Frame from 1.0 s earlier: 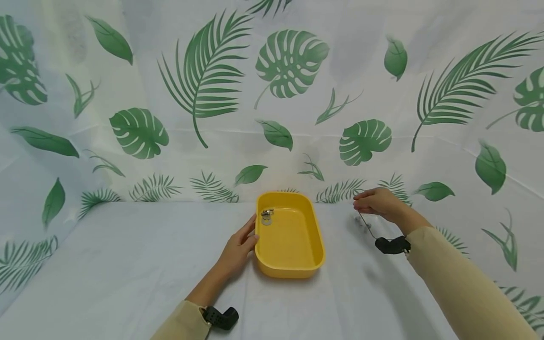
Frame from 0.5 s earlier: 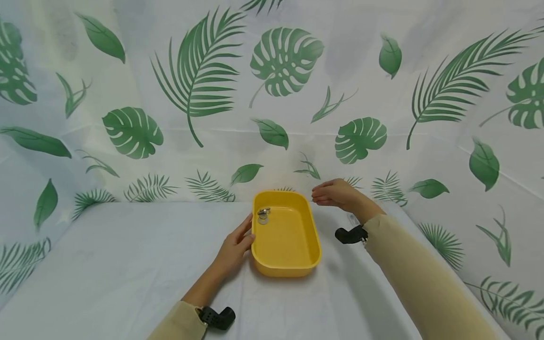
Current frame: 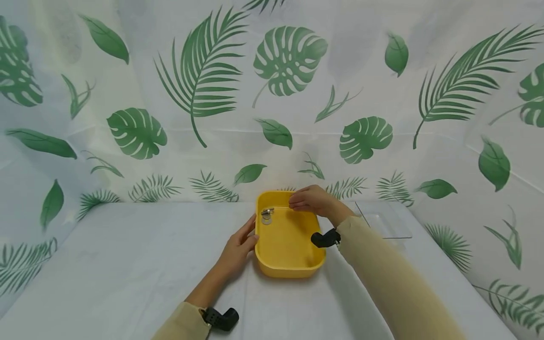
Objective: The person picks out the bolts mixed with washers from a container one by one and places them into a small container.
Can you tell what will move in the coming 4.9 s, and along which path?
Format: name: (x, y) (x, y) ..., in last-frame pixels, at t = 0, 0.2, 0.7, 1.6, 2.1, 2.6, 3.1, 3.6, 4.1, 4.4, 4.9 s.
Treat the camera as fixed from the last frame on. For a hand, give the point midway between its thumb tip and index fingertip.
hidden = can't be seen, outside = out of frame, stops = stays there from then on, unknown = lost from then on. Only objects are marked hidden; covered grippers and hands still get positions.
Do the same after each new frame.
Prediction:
right hand: (299, 197) (291, 201) (276, 206) (281, 205) (273, 209) (274, 211) (272, 211) (271, 210) (270, 210) (269, 210) (275, 208)

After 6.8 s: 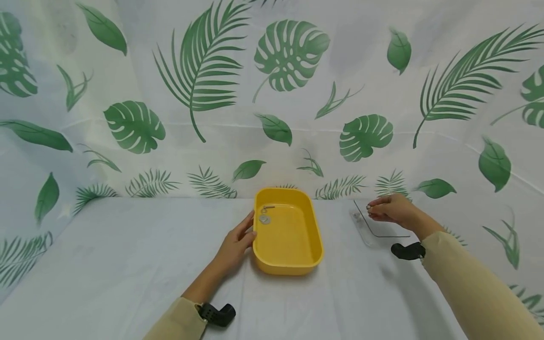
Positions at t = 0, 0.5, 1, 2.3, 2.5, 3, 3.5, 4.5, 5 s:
short silver bolt: (369, 209) (368, 218) stops
right hand: (376, 207) (376, 219) (375, 220) (328, 186) (313, 189) (289, 198) (281, 201) (272, 198) (271, 198)

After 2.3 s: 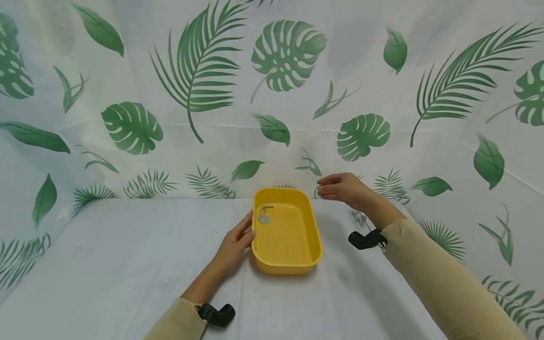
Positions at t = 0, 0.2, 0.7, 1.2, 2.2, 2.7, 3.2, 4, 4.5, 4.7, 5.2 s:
right hand: (326, 186) (312, 188) (288, 198) (280, 201) (271, 198) (270, 198) (270, 202) (279, 196) (290, 200) (286, 203) (273, 203)

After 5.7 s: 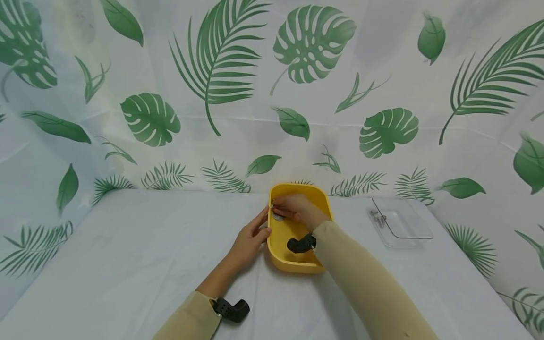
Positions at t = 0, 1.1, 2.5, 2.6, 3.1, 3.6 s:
thin dark metal bolt: hidden (291, 199) (392, 204) (392, 205) (388, 219) hidden
right hand: (283, 200) (300, 194) (400, 200) (400, 201) (396, 216) (394, 221)

